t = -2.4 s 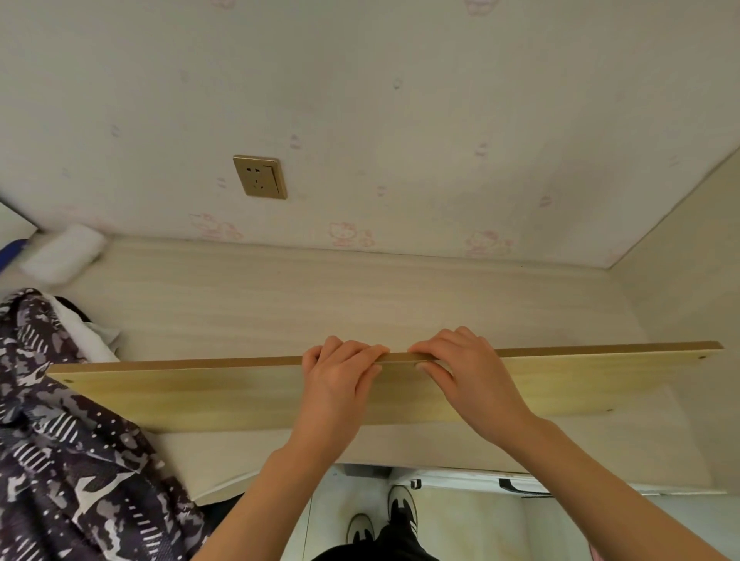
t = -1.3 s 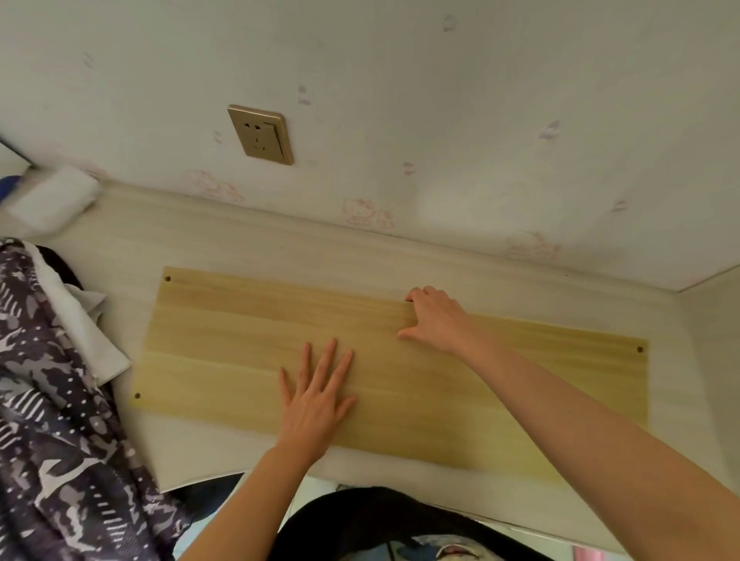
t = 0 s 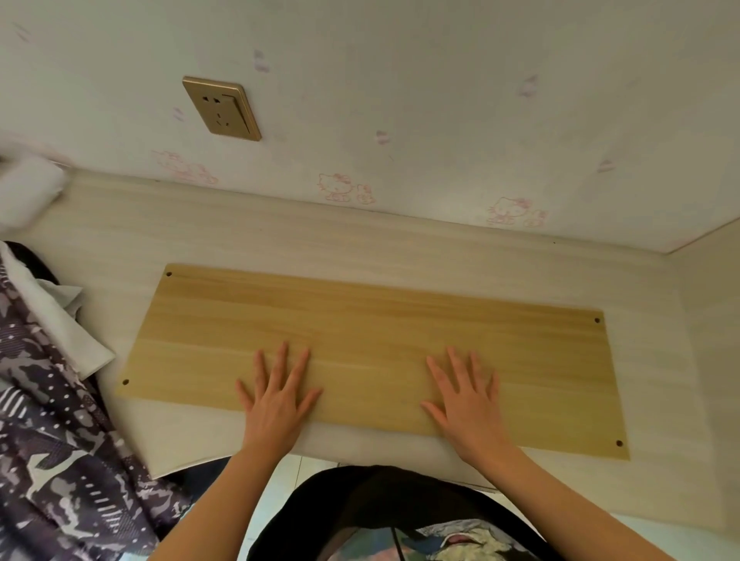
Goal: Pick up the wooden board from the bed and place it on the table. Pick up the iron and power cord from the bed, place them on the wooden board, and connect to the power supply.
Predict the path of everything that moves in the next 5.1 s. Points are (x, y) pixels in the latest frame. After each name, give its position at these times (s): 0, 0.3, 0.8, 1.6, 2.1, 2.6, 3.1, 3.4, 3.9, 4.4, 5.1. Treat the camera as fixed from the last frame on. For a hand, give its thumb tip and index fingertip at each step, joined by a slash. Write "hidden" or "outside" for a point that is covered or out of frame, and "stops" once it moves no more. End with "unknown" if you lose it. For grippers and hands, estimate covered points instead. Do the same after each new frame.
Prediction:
long wooden board: (372, 356) (373, 354) (362, 363) (340, 367) (325, 370) (325, 370) (325, 370) (325, 370) hidden hidden hidden
left hand: (319, 387)/(304, 349) (318, 383)/(303, 346) (303, 397)/(290, 357) (286, 399)/(273, 361) (264, 426)/(265, 389) (320, 533)/(334, 500) outside outside outside outside outside
right hand: (421, 398)/(434, 367) (415, 397)/(428, 361) (402, 407)/(409, 372) (386, 413)/(402, 380) (386, 473)/(415, 434) outside outside outside outside unknown

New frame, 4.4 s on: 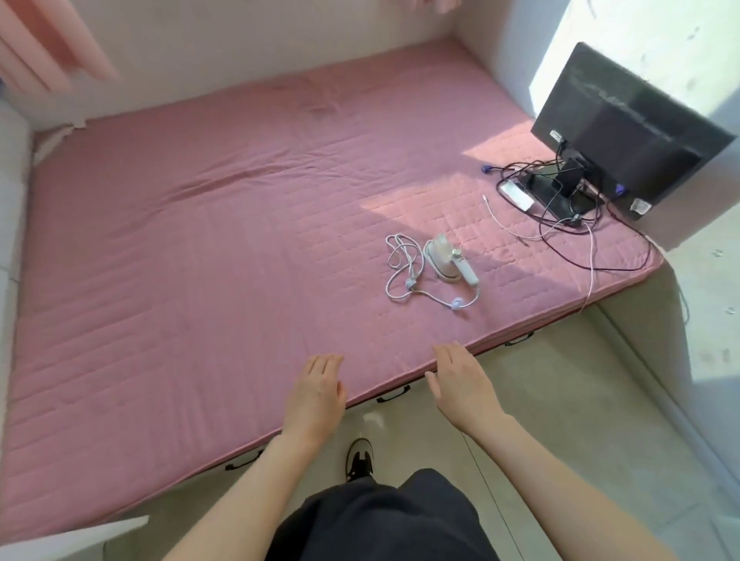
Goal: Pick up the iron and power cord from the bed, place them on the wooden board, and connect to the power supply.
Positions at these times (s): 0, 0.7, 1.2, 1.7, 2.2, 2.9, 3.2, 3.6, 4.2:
white power cord with plug: (407, 268) (407, 268) (407, 268) (407, 268) (406, 267) (403, 296) (409, 301) (413, 289) (418, 265)
left hand: (336, 383)/(338, 357) (407, 288)/(406, 275) (391, 266)/(397, 255) (399, 245)/(414, 228) (401, 253)/(421, 242) (405, 295)/(400, 295) (424, 300)/(409, 301) (415, 292)/(415, 291) (428, 269)/(423, 266)
right hand: (430, 377)/(437, 353) (477, 275)/(475, 269) (446, 275)/(446, 269) (436, 298)/(431, 289) (436, 296)/(430, 292) (428, 294)/(430, 293) (423, 292)/(427, 289) (438, 276)/(434, 274) (455, 271)/(467, 260)

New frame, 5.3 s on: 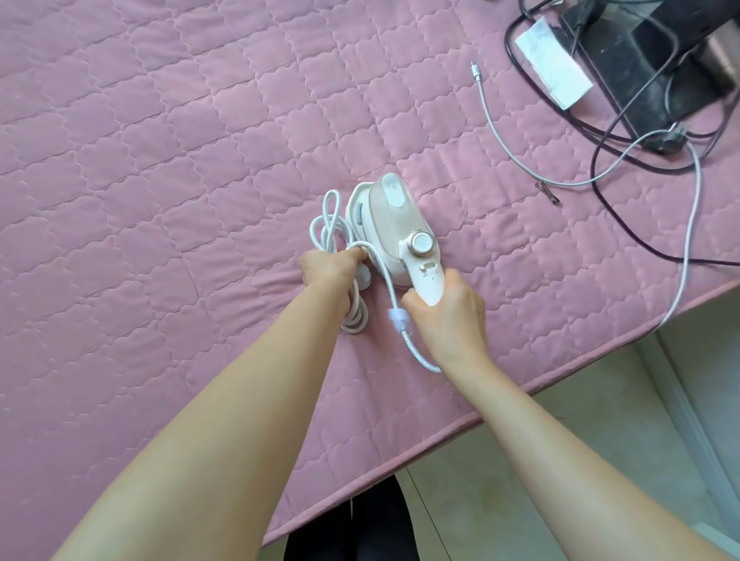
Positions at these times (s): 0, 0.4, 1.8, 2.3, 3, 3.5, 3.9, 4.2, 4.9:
small white handheld iron: (410, 241) (427, 241) (453, 231) hidden hidden hidden hidden hidden hidden
white power cord with plug: (340, 254) (335, 260) (288, 299) outside hidden hidden hidden hidden hidden
white iron resting base: (362, 226) (375, 234) (340, 264) hidden hidden hidden hidden hidden hidden
left hand: (367, 247)/(343, 257) (347, 265)/(335, 281) (321, 306)/(308, 312) outside unknown
right hand: (415, 292)/(430, 293) (437, 292)/(456, 297) (460, 302)/(484, 308) unknown

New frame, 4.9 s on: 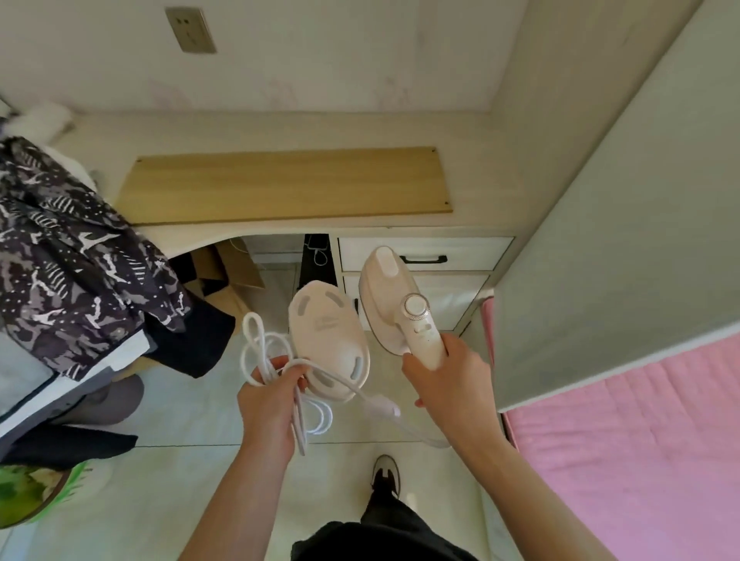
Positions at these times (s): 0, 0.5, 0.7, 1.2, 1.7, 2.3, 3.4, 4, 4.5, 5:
small white handheld iron: (401, 307) (396, 191) (390, 152) (400, 120) (423, 122) (428, 131) (405, 158) stops
white power cord with plug: (281, 370) (289, 223) (284, 166) (310, 146) (346, 152) (367, 170) (333, 156) (329, 144) (317, 138) (265, 116)
white iron resting base: (328, 340) (328, 205) (322, 156) (342, 148) (379, 159) (398, 174) (388, 174) stops
left hand: (307, 360)/(298, 357) (311, 217)/(303, 213) (308, 163)/(299, 159) (325, 146)/(322, 145) (364, 157)/(362, 154) (386, 173)/(383, 173) (350, 163)/(349, 156) (354, 144)/(343, 138) (312, 119)/(324, 131) (240, 98)/(258, 105)
right hand: (412, 361)/(422, 366) (394, 215)/(404, 219) (383, 170)/(393, 175) (391, 129)/(400, 134) (417, 128)/(426, 132) (424, 137)/(433, 137) (397, 164)/(405, 168) (399, 164)/(422, 158) (339, 141)/(341, 149) (373, 122)/(373, 134)

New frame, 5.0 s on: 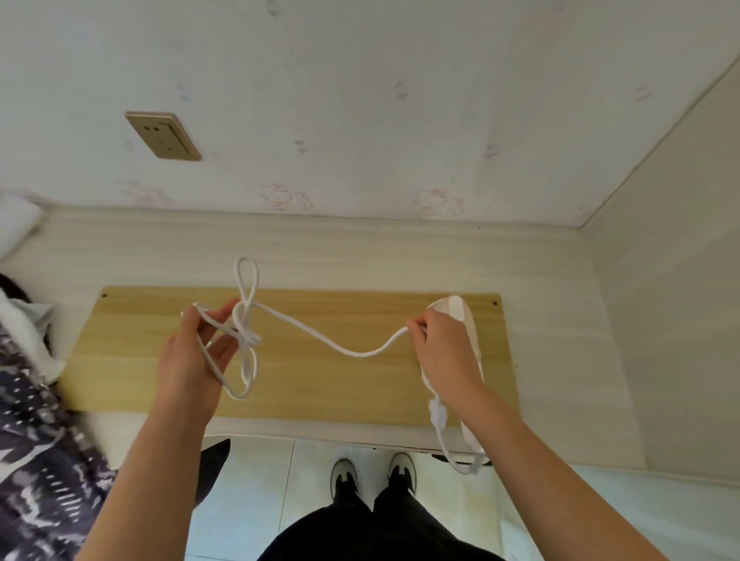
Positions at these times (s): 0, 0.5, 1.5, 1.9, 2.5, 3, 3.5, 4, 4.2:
white power cord with plug: (240, 333) (254, 325) (256, 318) (248, 328) (216, 322) (200, 323) (198, 335) (217, 314) (224, 312)
left hand: (201, 306)/(230, 314) (203, 290)/(218, 301) (76, 241)/(110, 242) (108, 258)/(129, 259) (112, 260)/(111, 271) (83, 239)/(84, 216) (105, 199)/(96, 192) (130, 164)/(121, 149) (145, 160)/(140, 149)
right hand: (411, 316)/(411, 326) (281, 319)/(300, 283) (319, 298)/(340, 301) (291, 304)/(316, 288) (159, 230)/(150, 245) (137, 203)/(150, 192) (109, 182)/(134, 178) (124, 151)/(129, 136) (143, 153)/(146, 138)

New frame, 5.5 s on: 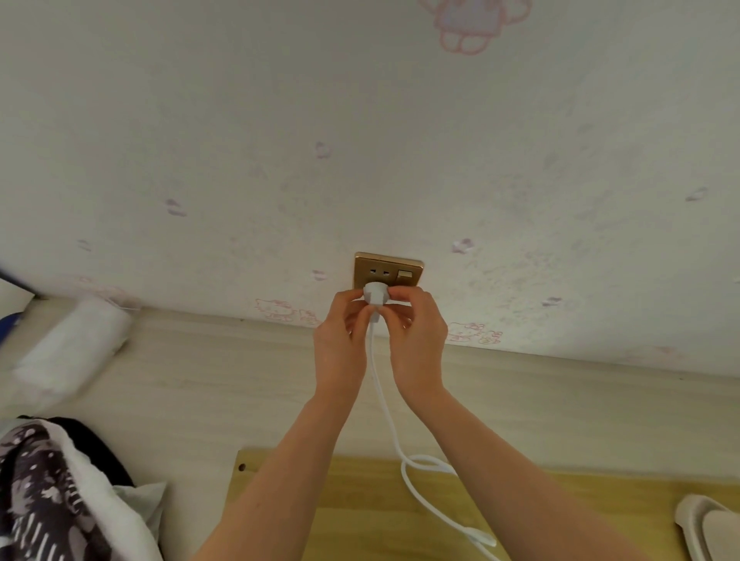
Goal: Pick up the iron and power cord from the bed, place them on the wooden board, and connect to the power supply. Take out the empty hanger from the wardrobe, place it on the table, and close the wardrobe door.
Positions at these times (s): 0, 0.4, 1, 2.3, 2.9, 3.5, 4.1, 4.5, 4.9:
white power cord with plug: (407, 463) (406, 461) outside stops
left hand: (367, 305)/(368, 291) (364, 305)/(368, 292) (366, 366)/(363, 349) outside outside unknown
right hand: (386, 304)/(388, 291) (383, 303)/(385, 295) (424, 364)/(429, 345) outside outside unknown

